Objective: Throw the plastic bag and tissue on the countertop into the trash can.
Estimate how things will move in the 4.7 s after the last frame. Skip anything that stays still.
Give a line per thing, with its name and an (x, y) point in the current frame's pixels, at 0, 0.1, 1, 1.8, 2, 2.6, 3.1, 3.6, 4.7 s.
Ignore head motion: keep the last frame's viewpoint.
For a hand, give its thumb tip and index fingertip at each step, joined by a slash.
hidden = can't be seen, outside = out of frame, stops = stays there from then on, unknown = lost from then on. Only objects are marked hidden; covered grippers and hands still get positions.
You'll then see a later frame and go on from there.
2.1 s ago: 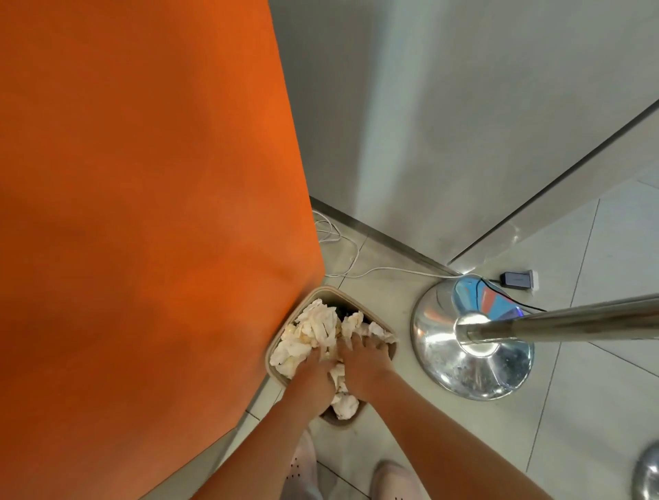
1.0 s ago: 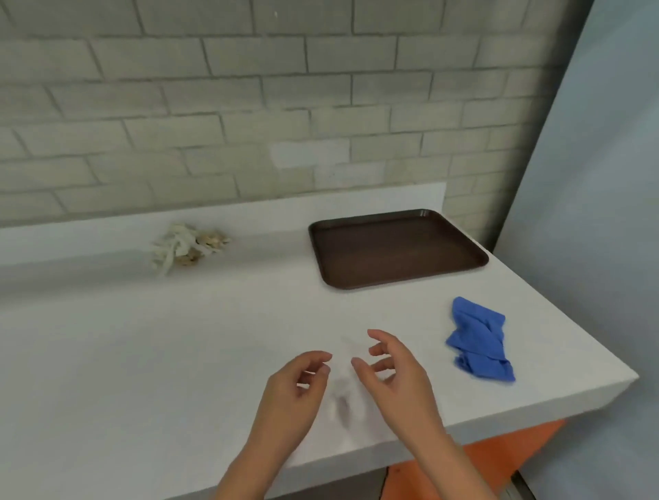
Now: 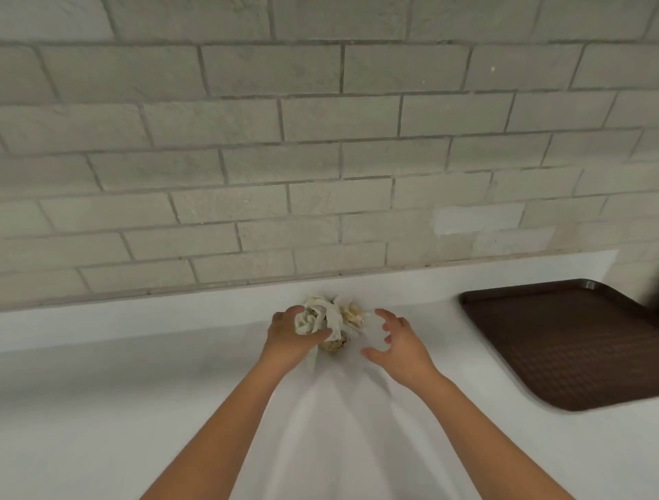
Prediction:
crumpled white tissue: (317, 318) (323, 318) (313, 323) (273, 332) (264, 351) (293, 422) outside outside outside
crumpled brown paper wad: (333, 343) (333, 343) (333, 343) (331, 343) (337, 345) (420, 408) outside outside outside
left hand: (330, 329)/(305, 306) (341, 320)/(318, 295) (303, 297)/(303, 292) (266, 290)/(272, 299) (251, 321)/(257, 323) (310, 431)/(295, 437) outside outside outside
right hand: (360, 346)/(376, 307) (360, 341)/(375, 302) (359, 333)/(370, 306) (312, 348)/(331, 327) (325, 353)/(343, 340) (400, 406)/(400, 410) outside outside outside

